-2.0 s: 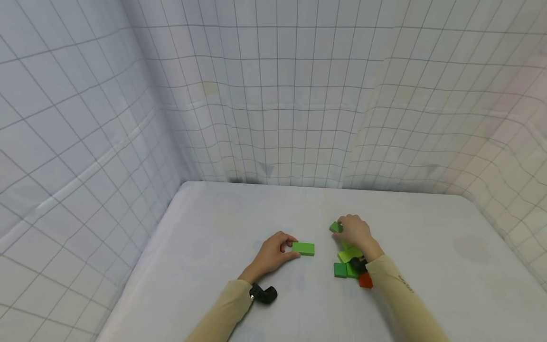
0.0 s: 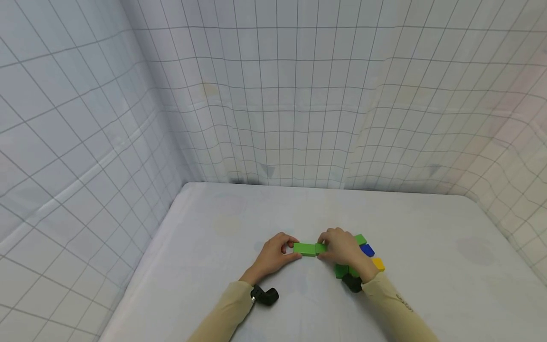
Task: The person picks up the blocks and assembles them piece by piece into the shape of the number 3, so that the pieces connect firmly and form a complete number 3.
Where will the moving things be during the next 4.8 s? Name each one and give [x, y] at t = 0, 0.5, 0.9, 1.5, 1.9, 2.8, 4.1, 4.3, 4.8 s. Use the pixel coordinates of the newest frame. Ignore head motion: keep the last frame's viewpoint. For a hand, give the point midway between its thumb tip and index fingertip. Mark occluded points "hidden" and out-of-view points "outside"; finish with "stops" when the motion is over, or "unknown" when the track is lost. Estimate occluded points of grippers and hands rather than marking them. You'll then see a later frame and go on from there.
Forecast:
dark green square block: [341, 272] [341, 272] [341, 272] [341, 272] [341, 272] [341, 272] [341, 272] [342, 270] [345, 260]
lime square block: hidden hidden hidden hidden hidden [351, 244] hidden hidden [353, 230]
lime rectangular block: [349, 257] [349, 257] [349, 257] [349, 257] [349, 257] [349, 257] [348, 249] [347, 248] [345, 245]
right hand: [309, 251] [308, 252] [308, 252] [308, 252] [314, 246] [334, 249] [330, 256] [329, 270] [335, 263]

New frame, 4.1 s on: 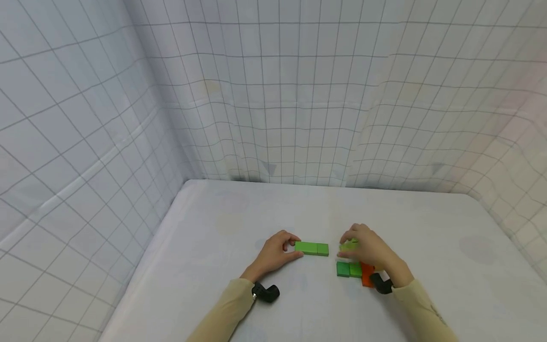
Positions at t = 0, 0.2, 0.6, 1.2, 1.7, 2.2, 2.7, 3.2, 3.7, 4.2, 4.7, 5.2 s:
dark green square block: [343, 269] [342, 267] [346, 257] [341, 246] [332, 239] [329, 238] stops
right hand: [331, 254] [330, 267] [336, 260] [333, 247] [326, 239] [323, 239] [322, 241] [318, 247] [316, 247] [316, 246] [335, 237] [345, 268]

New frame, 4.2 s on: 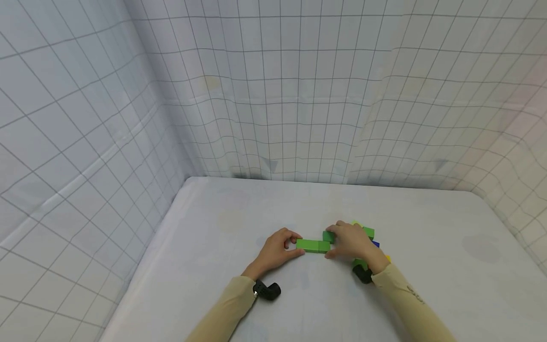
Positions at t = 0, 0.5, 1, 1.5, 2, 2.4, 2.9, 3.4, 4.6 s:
green square block: [360, 263] [360, 263] [361, 266] [358, 265] [340, 262] [334, 263] [331, 263] [329, 259] [329, 258]
right hand: [318, 243] [337, 234] [347, 266] [349, 268] [331, 264] [325, 265] [325, 265] [323, 262] [340, 256]

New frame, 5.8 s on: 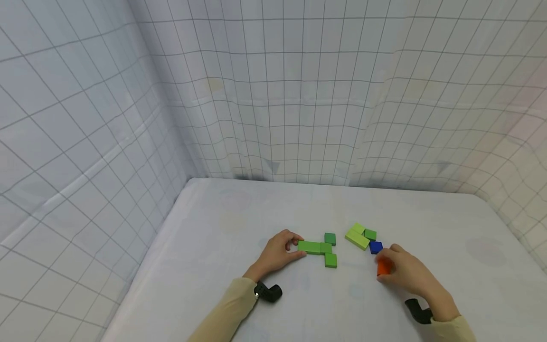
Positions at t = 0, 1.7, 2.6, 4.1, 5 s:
lime square block: [358, 228] [358, 228] [353, 233] [348, 272] [341, 282]
lime rectangular block: [358, 238] [365, 243] [373, 253] stops
right hand: [367, 272] [350, 245] [344, 234] [344, 275] [333, 289]

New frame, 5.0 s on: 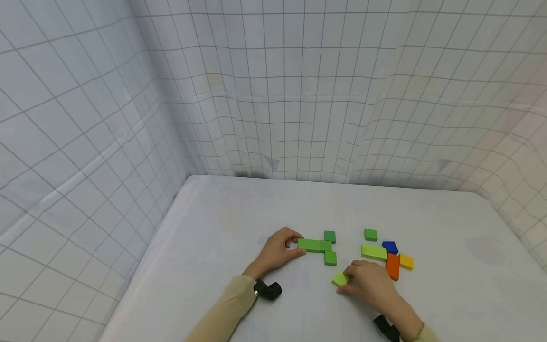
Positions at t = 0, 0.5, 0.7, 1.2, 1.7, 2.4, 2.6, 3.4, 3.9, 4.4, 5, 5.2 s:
lime square block: [340, 279] [334, 276] stops
lime rectangular block: [374, 252] [374, 252] [374, 252] [374, 252] [374, 252] [371, 250] [372, 251] [362, 257] [362, 268] [363, 278] [353, 295] [349, 300]
right hand: [332, 286] [326, 282] [327, 281] [326, 280] [326, 279] [354, 253] [361, 252] [351, 258] [356, 274] [360, 285] [350, 300] [345, 303]

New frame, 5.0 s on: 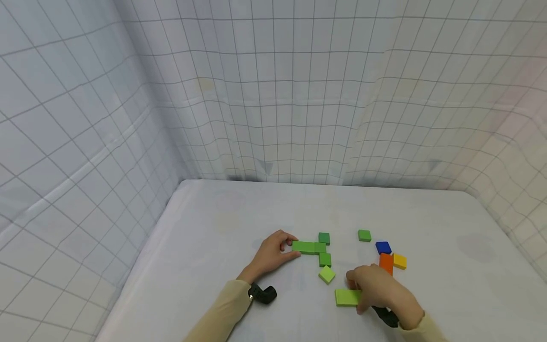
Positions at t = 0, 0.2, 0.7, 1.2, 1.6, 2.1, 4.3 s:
lime rectangular block: [348, 297] [344, 302] [330, 309] [319, 304] [310, 297] [303, 286] [307, 278]
right hand: [345, 302] [341, 306] [329, 312] [319, 309] [309, 301] [303, 291] [307, 281]

